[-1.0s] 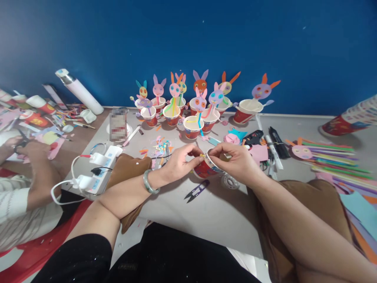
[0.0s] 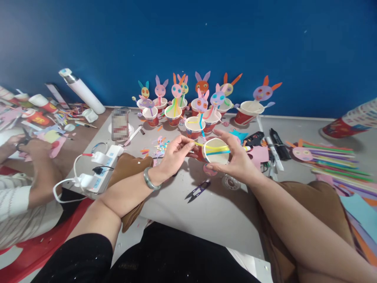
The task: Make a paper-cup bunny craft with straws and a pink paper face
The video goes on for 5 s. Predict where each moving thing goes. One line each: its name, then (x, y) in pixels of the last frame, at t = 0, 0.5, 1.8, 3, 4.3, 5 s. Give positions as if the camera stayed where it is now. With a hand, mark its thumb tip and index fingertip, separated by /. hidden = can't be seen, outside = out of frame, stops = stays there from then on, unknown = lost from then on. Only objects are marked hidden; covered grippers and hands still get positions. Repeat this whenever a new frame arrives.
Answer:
red paper cup with yellow and blue straws: (212, 152) (215, 148) (207, 158) stops
left hand: (196, 141)/(192, 144) (193, 139)/(192, 143) (203, 157)/(200, 155) (200, 157)/(198, 156) (202, 159)/(202, 155) (204, 157)/(199, 155)
right hand: (205, 165)/(212, 129) (207, 155)/(216, 138) (203, 168)/(203, 143) (204, 165)/(199, 146) (199, 166)/(202, 148) (196, 169)/(200, 147)

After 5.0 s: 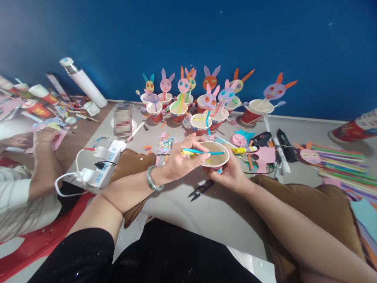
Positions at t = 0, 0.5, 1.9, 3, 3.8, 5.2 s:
red paper cup with yellow and blue straws: (215, 157) (213, 157) (208, 153) (198, 154) (201, 151) (203, 159)
left hand: (213, 156)/(207, 154) (212, 156)/(206, 152) (205, 142)/(206, 145) (204, 138)/(199, 141) (200, 135)/(200, 137) (213, 162)/(207, 137)
right hand: (201, 168)/(207, 146) (202, 167)/(206, 148) (221, 146)/(221, 152) (204, 165)/(208, 164) (213, 152)/(216, 154) (219, 151)/(223, 157)

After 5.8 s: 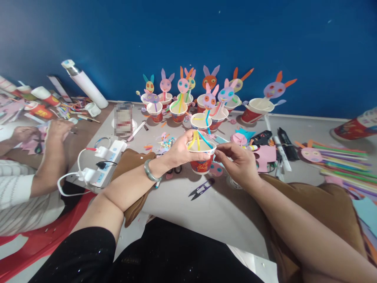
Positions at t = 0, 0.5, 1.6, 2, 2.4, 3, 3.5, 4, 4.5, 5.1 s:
red paper cup with yellow and blue straws: (201, 156) (210, 148) (209, 148) (215, 152) (220, 157) (217, 160) (216, 164) stops
left hand: (212, 158)/(205, 137) (204, 138)/(197, 129) (202, 142)/(200, 135) (208, 149)/(208, 135) (210, 154)/(205, 143) (210, 148)/(203, 148) (211, 157)/(198, 150) (211, 155)/(198, 147) (212, 154)/(197, 145) (208, 154)/(202, 144)
right hand: (215, 151)/(215, 152) (223, 145)/(223, 145) (222, 147)/(223, 147) (225, 146)/(226, 146) (224, 148)/(225, 146) (224, 150)/(224, 148) (221, 155)/(220, 150) stops

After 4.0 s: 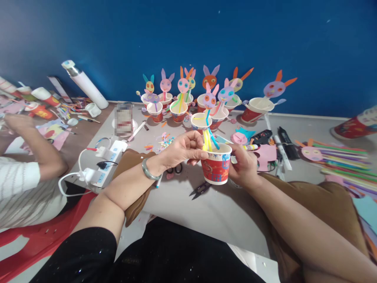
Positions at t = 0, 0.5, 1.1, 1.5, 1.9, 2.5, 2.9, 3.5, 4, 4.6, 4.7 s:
red paper cup with yellow and blue straws: (216, 164) (214, 163) (214, 163) (214, 162) (213, 152) (206, 154) (205, 153) (207, 155) (209, 161) (206, 163) (205, 164)
left hand: (211, 154)/(198, 146) (213, 153)/(197, 144) (209, 153)/(202, 144) (212, 152)/(202, 143) (211, 151)/(201, 129) (221, 167)/(213, 150) (217, 162)/(213, 151) (222, 173)/(213, 151) (217, 179)/(217, 167) (209, 172)/(220, 157) (208, 171)/(221, 157)
right hand: (221, 154)/(219, 150) (223, 154)/(219, 151) (222, 153)/(219, 151) (222, 153)/(218, 151) (225, 147)/(223, 144) (219, 151)/(218, 149) (220, 153)/(216, 148) (222, 154)/(219, 152) (224, 157)/(220, 154) stops

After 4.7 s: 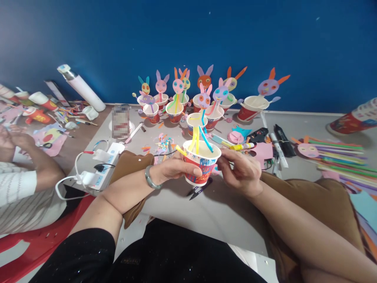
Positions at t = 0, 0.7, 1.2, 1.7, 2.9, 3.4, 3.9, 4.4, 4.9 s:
red paper cup with yellow and blue straws: (200, 164) (200, 161) (200, 164) (198, 159) (187, 160) (188, 161) (189, 161) (190, 164) (195, 163)
left hand: (201, 171)/(215, 156) (203, 169)/(211, 162) (201, 175)/(211, 168) (198, 159)/(209, 155) (199, 149)/(196, 147) (202, 156)/(197, 152) (205, 155)/(198, 150) (207, 155)/(197, 148) (203, 140)/(199, 147)
right hand: (218, 156)/(211, 153) (215, 160)/(214, 156) (219, 159)/(218, 157) (218, 158)/(222, 158) (204, 163)/(200, 165) (201, 162)/(204, 162) (199, 161)/(201, 158) (200, 160)/(205, 164) (205, 155)/(209, 159)

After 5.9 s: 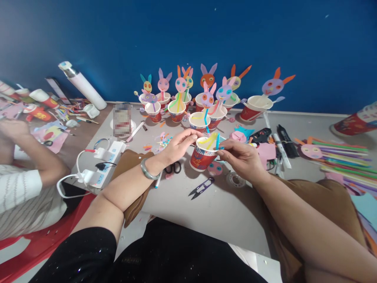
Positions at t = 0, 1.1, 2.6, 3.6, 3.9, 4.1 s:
red paper cup with yellow and blue straws: (204, 155) (203, 157) (198, 164) (199, 172) stops
left hand: (199, 134)/(203, 138) (195, 138)/(199, 142) (201, 151)/(203, 147) (210, 151)/(203, 151) (210, 153)/(204, 153) (211, 155)/(205, 153)
right hand: (216, 152)/(216, 153) (215, 154)/(214, 154) (207, 160)/(207, 160) (207, 161)/(207, 162) (209, 162)/(212, 162) (210, 162)/(216, 161)

